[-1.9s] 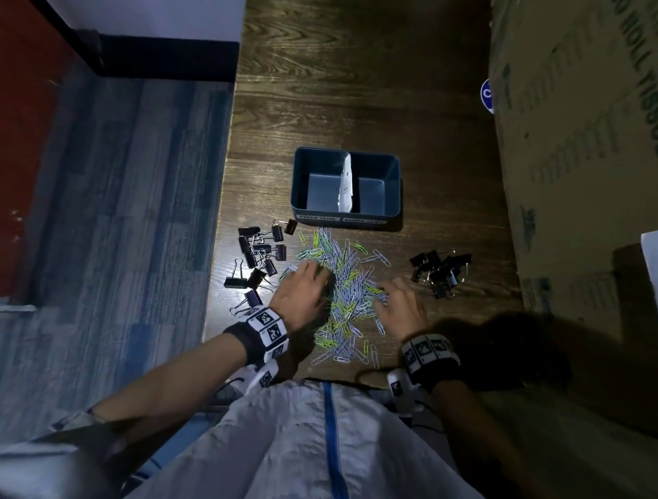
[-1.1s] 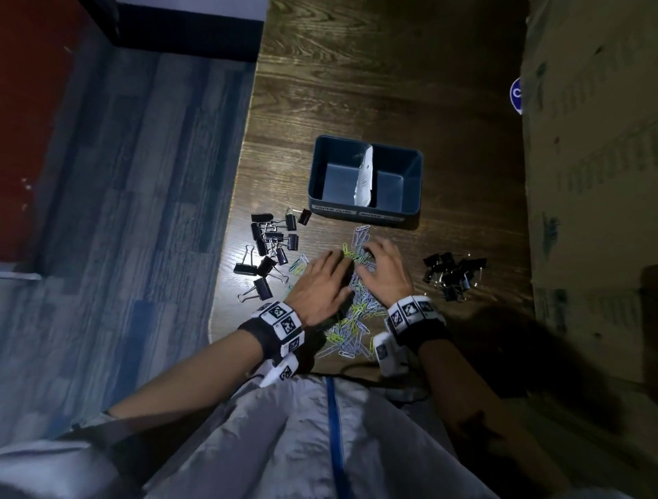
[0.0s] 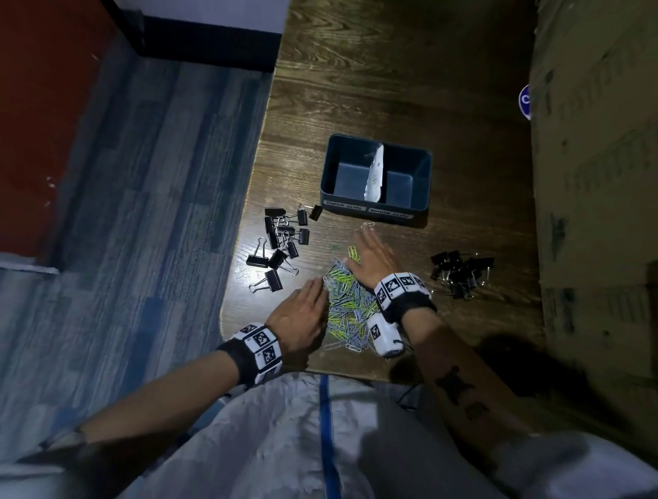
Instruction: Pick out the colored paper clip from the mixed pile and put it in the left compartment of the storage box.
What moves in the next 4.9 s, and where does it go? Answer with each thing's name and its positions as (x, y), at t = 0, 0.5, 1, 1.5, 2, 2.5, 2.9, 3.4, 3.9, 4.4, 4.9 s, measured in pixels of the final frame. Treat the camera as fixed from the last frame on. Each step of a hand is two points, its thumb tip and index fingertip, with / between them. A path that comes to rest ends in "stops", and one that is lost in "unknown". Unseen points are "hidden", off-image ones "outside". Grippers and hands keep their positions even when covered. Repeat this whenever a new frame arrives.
pile of colored paper clips: (347, 303) (361, 293) (360, 293) (365, 290) (366, 278) (364, 278) (368, 278) (366, 279) (366, 281) (365, 277) (358, 280)
left hand: (324, 322)/(327, 284) (340, 284)/(339, 243) (317, 343)/(304, 293) (317, 310)/(337, 285) (346, 325)/(337, 325) (328, 315)/(336, 266) (346, 316)/(344, 247) (350, 317)/(359, 260) (329, 310)/(344, 268) (320, 305)/(338, 275) (340, 313)/(342, 254)
right hand: (344, 258)/(357, 229) (375, 283)/(382, 266) (375, 361)/(392, 336) (375, 323)/(389, 324) (357, 321)/(369, 326) (368, 319)/(392, 288) (372, 301)/(399, 254) (365, 303)/(371, 263) (367, 310)/(386, 283) (368, 317)/(380, 308) (355, 299)/(354, 240)

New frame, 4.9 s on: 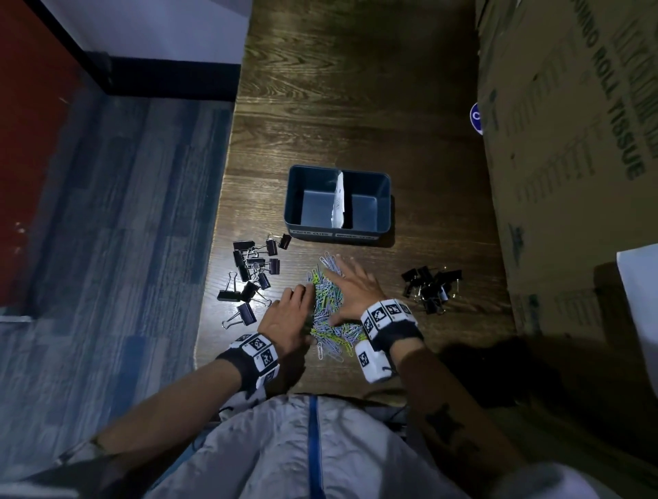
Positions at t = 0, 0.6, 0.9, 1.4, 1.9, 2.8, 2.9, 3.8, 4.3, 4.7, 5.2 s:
bunch of colored paper clips: hidden hidden (321, 279) (321, 198) (317, 211) (317, 211) (317, 211) hidden hidden hidden hidden
left hand: (316, 340)/(313, 281) (309, 304)/(315, 297) (322, 285)/(321, 276) (323, 199)/(319, 184) (309, 295)/(302, 276) (308, 297)/(316, 294) (316, 287)/(318, 287) (310, 259)/(309, 252) (322, 310)/(334, 274) (313, 294)/(323, 287) (315, 227)/(318, 225)
right hand: (330, 324)/(324, 265) (356, 297)/(341, 287) (360, 293)/(348, 301) (349, 241)/(345, 239) (346, 227)/(341, 224) (360, 297)/(358, 291) (366, 295)/(361, 293) (344, 201)/(337, 196) (342, 325)/(356, 288) (349, 308)/(350, 301) (359, 286)/(359, 286)

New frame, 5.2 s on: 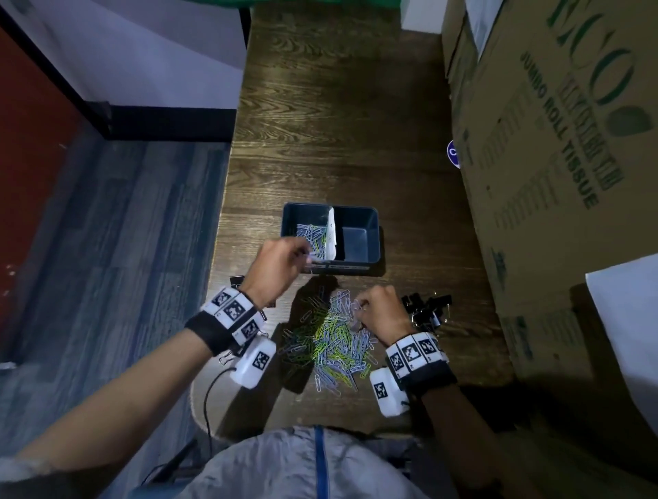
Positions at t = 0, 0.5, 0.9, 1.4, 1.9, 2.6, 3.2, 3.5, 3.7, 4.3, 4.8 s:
pile of colored paper clips: (335, 342) (335, 342) (335, 342) (333, 341) (332, 344) (332, 344) (338, 346) (319, 345) (327, 344) stops
bunch of colored paper clips: (355, 307) (329, 220) hidden hidden hidden hidden hidden hidden hidden hidden hidden
bunch of colored paper clips: hidden hidden hidden hidden (354, 319) (314, 221) hidden hidden hidden hidden hidden
left hand: (310, 260)/(312, 258) (289, 262)/(297, 253) (326, 328)/(316, 291) (315, 341)/(321, 319) (307, 297)/(309, 298) (308, 311)/(304, 292) (335, 353)/(339, 316) (309, 356)/(296, 313) (316, 361)/(300, 313) (303, 334)/(310, 336) (316, 235)/(316, 235)
right hand: (354, 315)/(353, 315) (329, 226)/(329, 228) (344, 302)/(344, 296) (337, 348)/(341, 329) (353, 327)/(347, 320) (313, 227)/(311, 214) (347, 338)/(337, 292) (331, 350)/(325, 314) (334, 351)/(349, 308) (349, 331)/(342, 316) (346, 318)/(346, 314)

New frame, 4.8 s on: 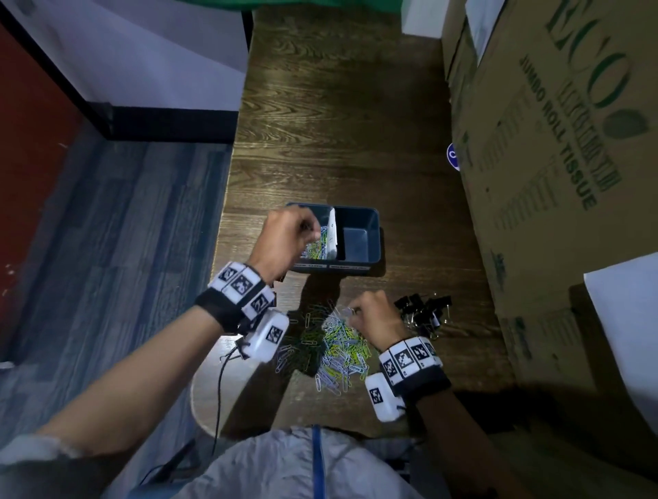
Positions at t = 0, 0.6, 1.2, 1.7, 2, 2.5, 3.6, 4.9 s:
bunch of colored paper clips: hidden hidden hidden hidden (351, 320) (332, 259) hidden hidden
left hand: (318, 235)/(318, 235) (290, 316)/(295, 298) (314, 358)/(319, 326) (301, 333)/(310, 329) (301, 300)/(307, 300) (307, 237)/(306, 227) (309, 366)/(313, 331) (301, 334)/(310, 328)
right hand: (346, 318)/(346, 314) (316, 229)/(316, 221) (335, 364)/(341, 319) (346, 333)/(335, 325) (351, 319)/(349, 322) (325, 243)/(323, 241) (332, 361)/(329, 325) (336, 335)/(337, 322)

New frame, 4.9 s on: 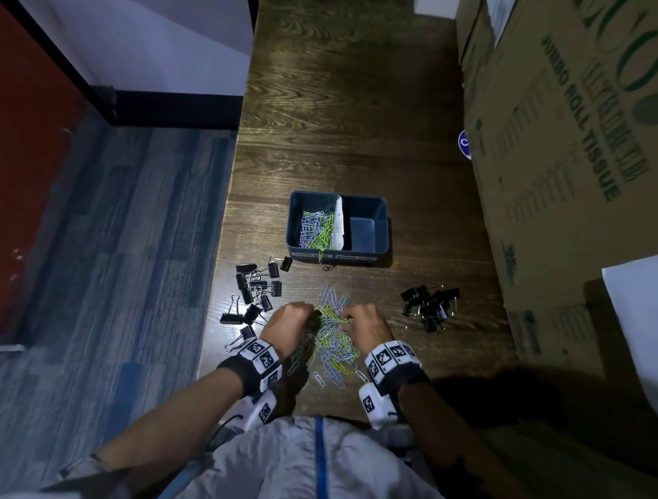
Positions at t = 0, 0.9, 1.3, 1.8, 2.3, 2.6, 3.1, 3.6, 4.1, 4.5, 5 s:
bunch of colored paper clips: hidden hidden hidden hidden (315, 250) (317, 221) hidden hidden hidden hidden hidden
bunch of colored paper clips: hidden hidden hidden hidden hidden hidden hidden hidden (338, 311) (336, 273) (319, 215)
left hand: (307, 325)/(315, 318) (295, 277)/(298, 275) (318, 357)/(321, 303) (304, 324)/(312, 321) (311, 242)/(315, 242) (313, 231)/(314, 223) (297, 290)/(297, 288) (303, 359)/(312, 304) (309, 318)/(314, 314) (323, 244)/(324, 245) (301, 220)/(305, 212)
right hand: (342, 326)/(343, 313) (314, 230)/(318, 215) (347, 301)/(344, 290) (348, 333)/(342, 322) (357, 309)/(351, 312) (342, 252)/(337, 255) (338, 232)/(330, 237) (341, 353)/(349, 308) (338, 322)/(340, 322) (347, 279)/(344, 285) (326, 223)/(327, 224)

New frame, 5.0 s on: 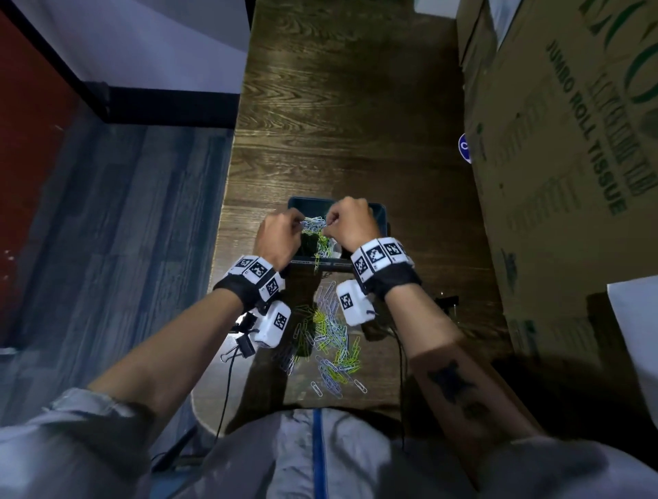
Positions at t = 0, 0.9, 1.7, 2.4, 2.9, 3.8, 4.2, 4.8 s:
bunch of colored paper clips: hidden hidden hidden (330, 278) (323, 230) hidden hidden hidden
left hand: (299, 227)/(303, 219) (309, 345)/(315, 323) (303, 337)/(312, 325) (322, 235)/(318, 234) (294, 244)/(299, 238) (307, 350)/(312, 327) (330, 386)/(313, 372) (320, 368)/(313, 312)
right hand: (324, 232)/(325, 233) (337, 360)/(338, 322) (334, 346)/(330, 325) (340, 287)/(336, 283) (324, 236)/(323, 224) (346, 358)/(336, 330) (359, 386)/(362, 378) (335, 358)/(337, 310)

